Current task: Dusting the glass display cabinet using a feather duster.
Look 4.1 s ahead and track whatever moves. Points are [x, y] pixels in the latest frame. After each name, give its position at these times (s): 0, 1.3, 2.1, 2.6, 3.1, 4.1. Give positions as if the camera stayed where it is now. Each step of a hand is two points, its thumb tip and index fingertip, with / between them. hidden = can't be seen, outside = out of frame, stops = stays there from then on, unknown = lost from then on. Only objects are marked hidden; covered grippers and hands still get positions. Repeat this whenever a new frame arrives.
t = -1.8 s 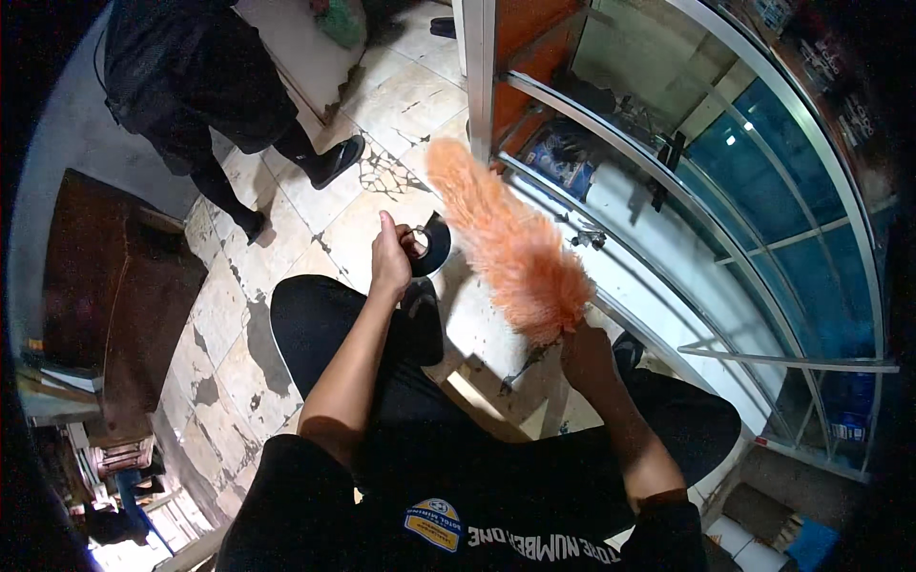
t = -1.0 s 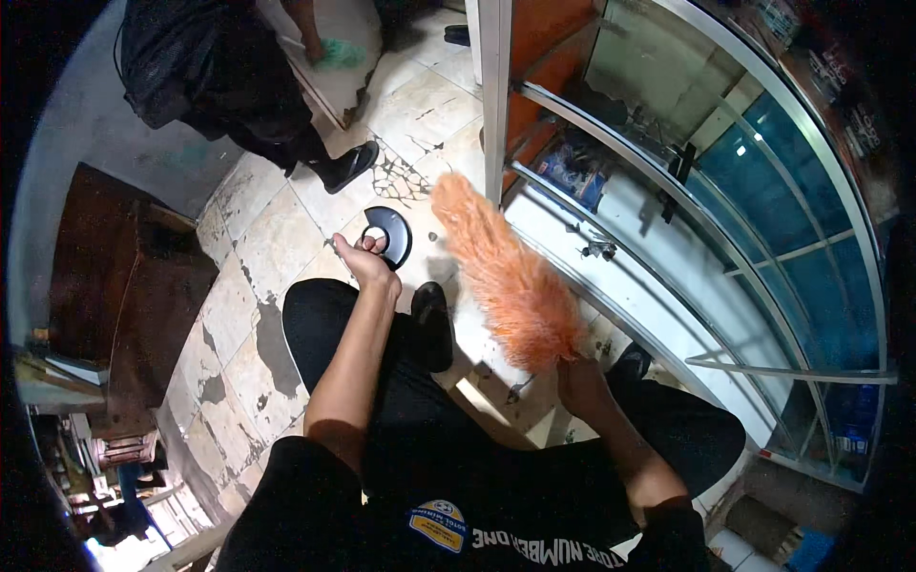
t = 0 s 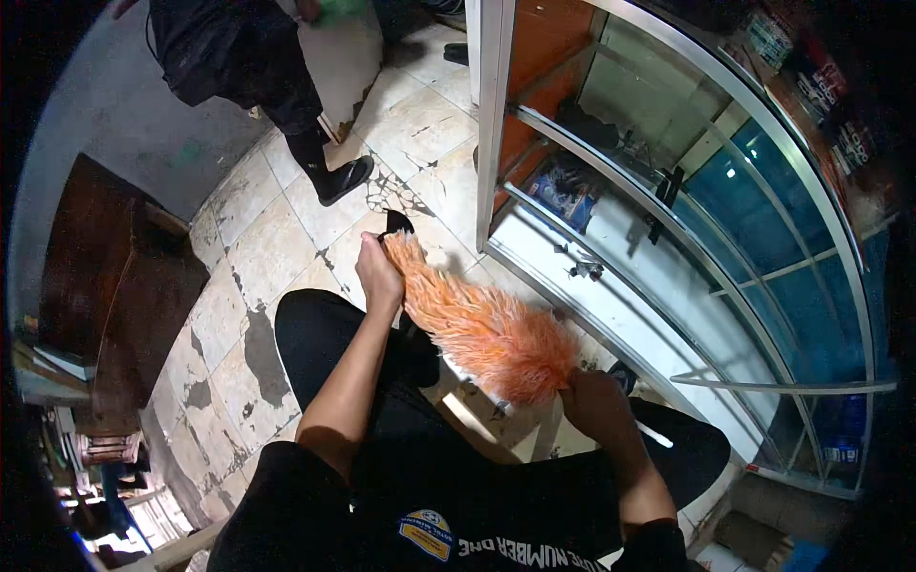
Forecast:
orange feather duster: [484, 329] [507, 317] [471, 303] [526, 263] [518, 306] [511, 307]
black semicircular grinder guard: [398, 225] hidden [394, 260] [403, 269] [398, 272] [399, 240]
left hand: [363, 234]/[386, 245] [383, 232]/[417, 237] [377, 238]/[416, 225] [370, 238]/[441, 223] [370, 234]/[433, 222] [379, 235]/[403, 231]
right hand: [563, 389]/[571, 387] [575, 389]/[577, 397] [528, 385]/[532, 388] [579, 360]/[585, 364] [622, 375]/[625, 380] [575, 370]/[577, 367]

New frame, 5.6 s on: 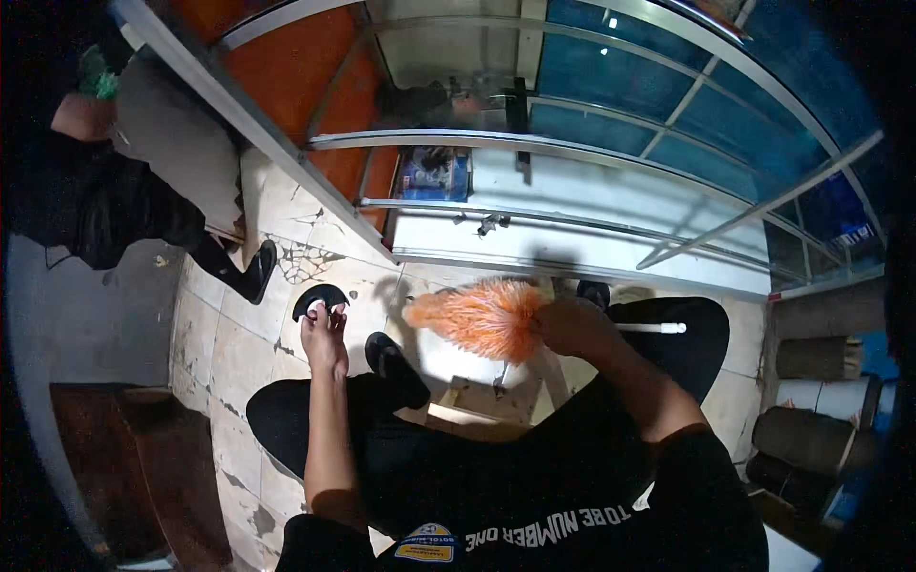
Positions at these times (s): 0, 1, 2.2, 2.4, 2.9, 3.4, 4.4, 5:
orange feather duster: [484, 317] [462, 369] [469, 378] [469, 376] [471, 359] [441, 285] [453, 293] [470, 348]
black semicircular grinder guard: [321, 300] [416, 151] hidden hidden hidden hidden hidden hidden
chunky silver metal part: [488, 226] hidden [495, 236] [486, 230] [469, 252] [395, 317] [372, 263] [376, 253]
left hand: [319, 304]/[321, 311] [431, 163]/[426, 161] [495, 258]/[489, 250] [484, 241]/[477, 232] [453, 267]/[447, 267] [383, 326]/[381, 321] [374, 270]/[377, 258] [373, 267]/[370, 255]
right hand: [544, 332]/[547, 330] [522, 371]/[525, 370] [532, 340]/[532, 341] [524, 346]/[522, 351] [483, 358]/[485, 366] [503, 321]/[507, 320] [524, 315]/[525, 313] [529, 345]/[531, 342]

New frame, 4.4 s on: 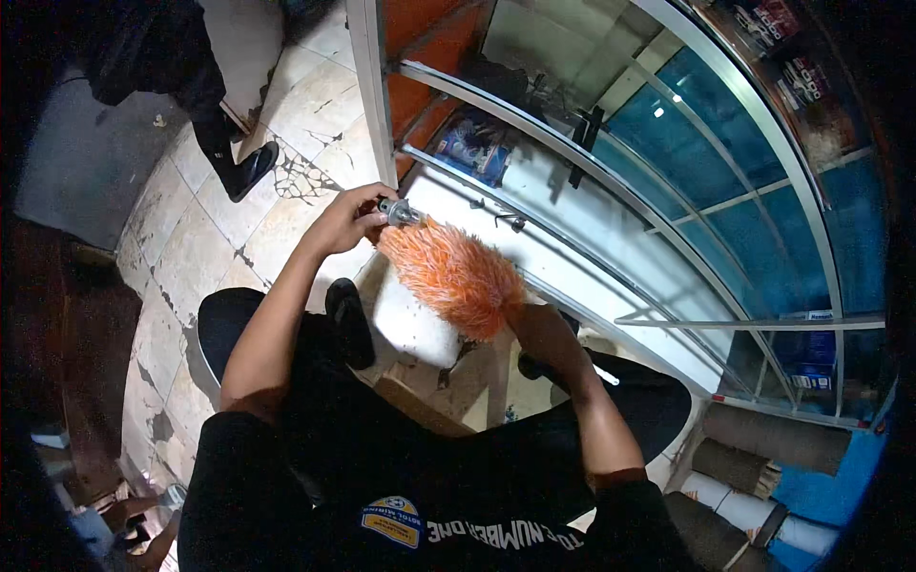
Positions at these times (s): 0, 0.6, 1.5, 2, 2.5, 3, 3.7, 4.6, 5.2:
orange feather duster: [452, 275] [444, 333] [396, 358] [393, 354] [442, 356] [423, 358] [431, 356] [422, 338] [481, 265]
chunky silver metal part: [398, 213] [393, 205] [543, 145] hidden hidden hidden hidden hidden hidden
bunch of silver metal bits: [515, 222] [515, 222] [515, 222] [515, 222] [515, 222] [502, 220] hidden [468, 263] [386, 197]
left hand: [388, 220]/[395, 209] [384, 215]/[385, 202] [556, 157]/[535, 158] [537, 179]/[524, 181] [503, 238]/[504, 226] [489, 221]/[485, 213] [481, 205]/[484, 213] [457, 261]/[458, 272] [382, 182]/[404, 186]
right hand: [513, 324]/[513, 322] [501, 353]/[503, 350] [432, 351]/[422, 351] [415, 345]/[399, 339] [447, 343]/[430, 339] [415, 371]/[410, 372] [433, 373]/[423, 379] [456, 360]/[466, 360] [530, 319]/[530, 311]

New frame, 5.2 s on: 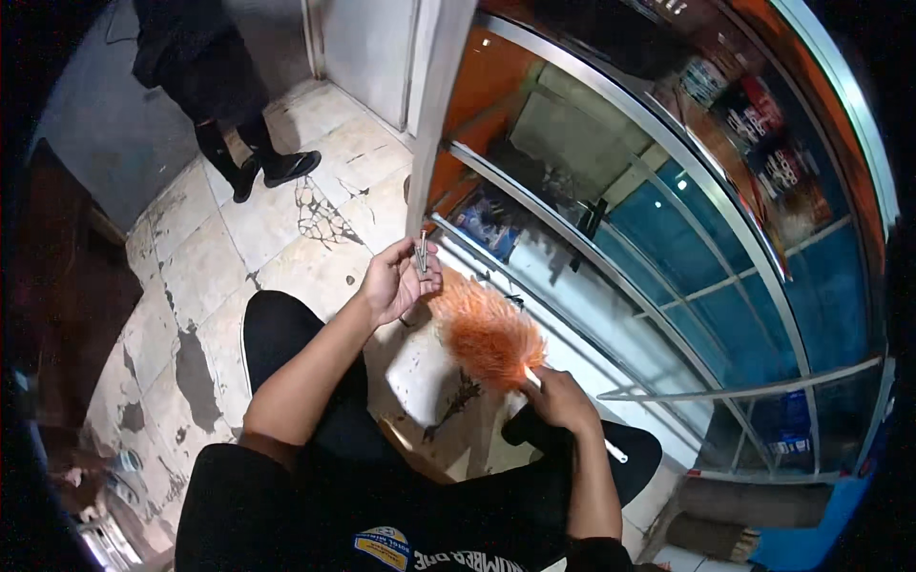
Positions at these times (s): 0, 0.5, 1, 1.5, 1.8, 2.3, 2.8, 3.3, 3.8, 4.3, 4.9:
orange feather duster: [487, 329] [466, 285] [467, 291] [440, 313] [428, 317] [440, 294] [412, 292] [422, 295] [445, 271] [426, 292] [412, 310]
bunch of silver metal bits: [422, 255] [359, 261] [397, 259] hidden hidden hidden hidden hidden hidden hidden hidden
left hand: [416, 241]/[435, 248] [383, 245]/[397, 250] [387, 255]/[401, 253] [377, 249]/[403, 250] [361, 247]/[408, 253] [409, 287]/[456, 289] [407, 281]/[442, 281] [395, 282]/[438, 284] [427, 289]/[448, 289] [423, 294]/[452, 300] [425, 305]/[461, 320]
right hand: [525, 380]/[525, 374] [518, 378]/[524, 368] [513, 384]/[512, 381] [505, 397]/[503, 392] [488, 401]/[487, 394] [476, 380]/[478, 372] [453, 383]/[450, 377] [458, 382]/[453, 370] [485, 372]/[481, 381] [457, 389]/[458, 386] [443, 402]/[442, 397]

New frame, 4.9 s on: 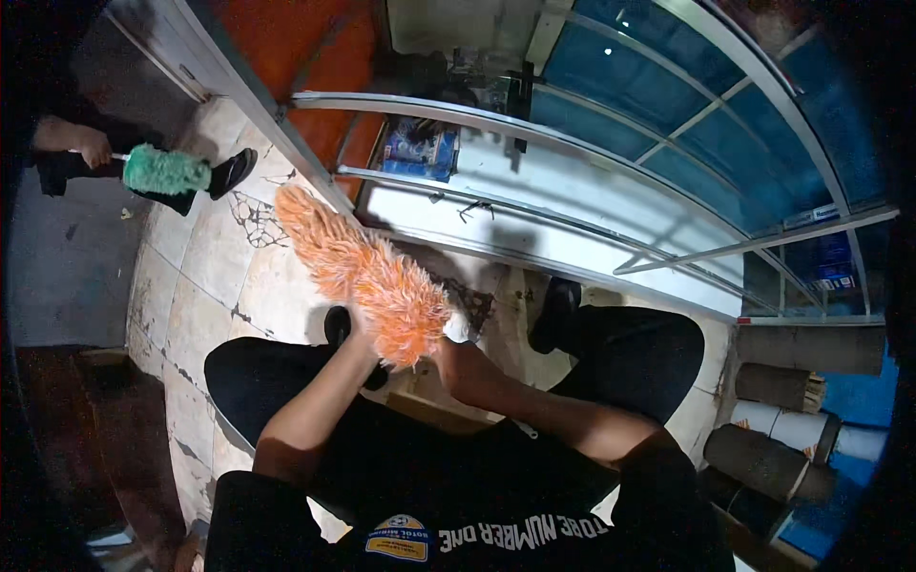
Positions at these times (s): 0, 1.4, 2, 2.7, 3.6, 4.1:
orange feather duster: [369, 276] [378, 277] [389, 259] [516, 192] [502, 199] [472, 322]
bunch of silver metal bits: hidden hidden hidden [428, 288] [401, 296] [359, 284]
left hand: [374, 268]/[418, 266] [382, 268]/[420, 269] [392, 282]/[425, 277] [422, 278]/[430, 289] [404, 282]/[416, 281] [371, 271]/[378, 270]
right hand: [442, 354]/[441, 348] [441, 348]/[444, 329] [445, 344]/[443, 328] [592, 268]/[591, 265] [569, 268]/[565, 267] [526, 336]/[524, 333]

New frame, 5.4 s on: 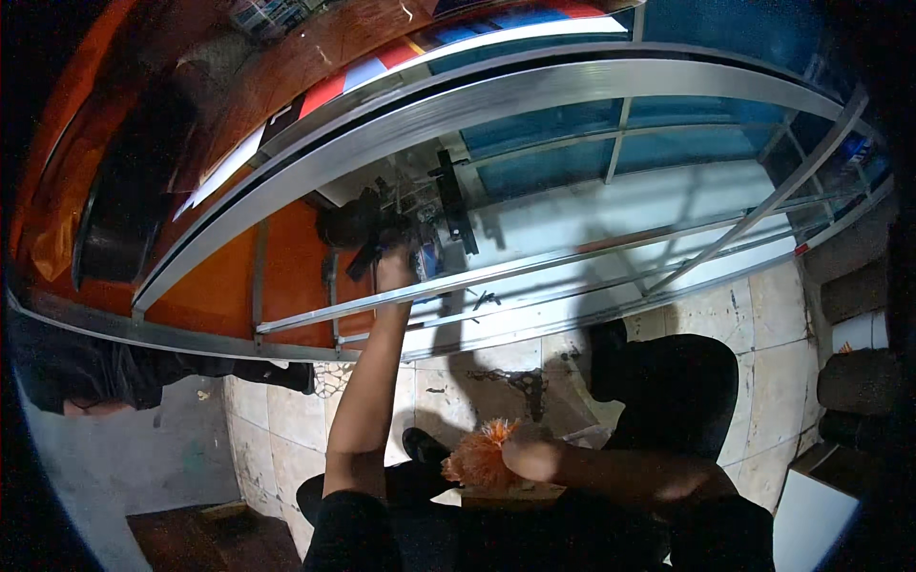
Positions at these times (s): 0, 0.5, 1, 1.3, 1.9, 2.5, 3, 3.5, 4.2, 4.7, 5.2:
orange feather duster: [481, 458] [482, 456] [495, 448] [489, 454] [489, 453] [492, 454] [495, 449] [496, 451] [502, 434] [455, 408] [405, 385]
bunch of thin dark hex keys: [485, 299] [485, 299] [485, 299] [485, 299] [485, 299] [480, 301] [473, 305] [459, 335] [418, 422] [392, 428] hidden
left hand: [406, 262]/[409, 245] [410, 248]/[411, 239] [433, 279]/[426, 277] [485, 347]/[482, 342] [473, 314]/[468, 305] [483, 300]/[478, 300] [479, 311]/[475, 309] [483, 314]/[476, 310] [424, 420]/[433, 420] [363, 403]/[395, 404] [328, 420]/[364, 402]
right hand: [525, 443]/[526, 433] [517, 446]/[516, 434] [513, 446]/[516, 433] [511, 462]/[513, 446] [508, 440]/[483, 443] [500, 440]/[477, 448] [524, 420]/[479, 440] [522, 430]/[493, 440] [546, 434]/[546, 426] [525, 423]/[513, 413] [526, 425]/[524, 418]

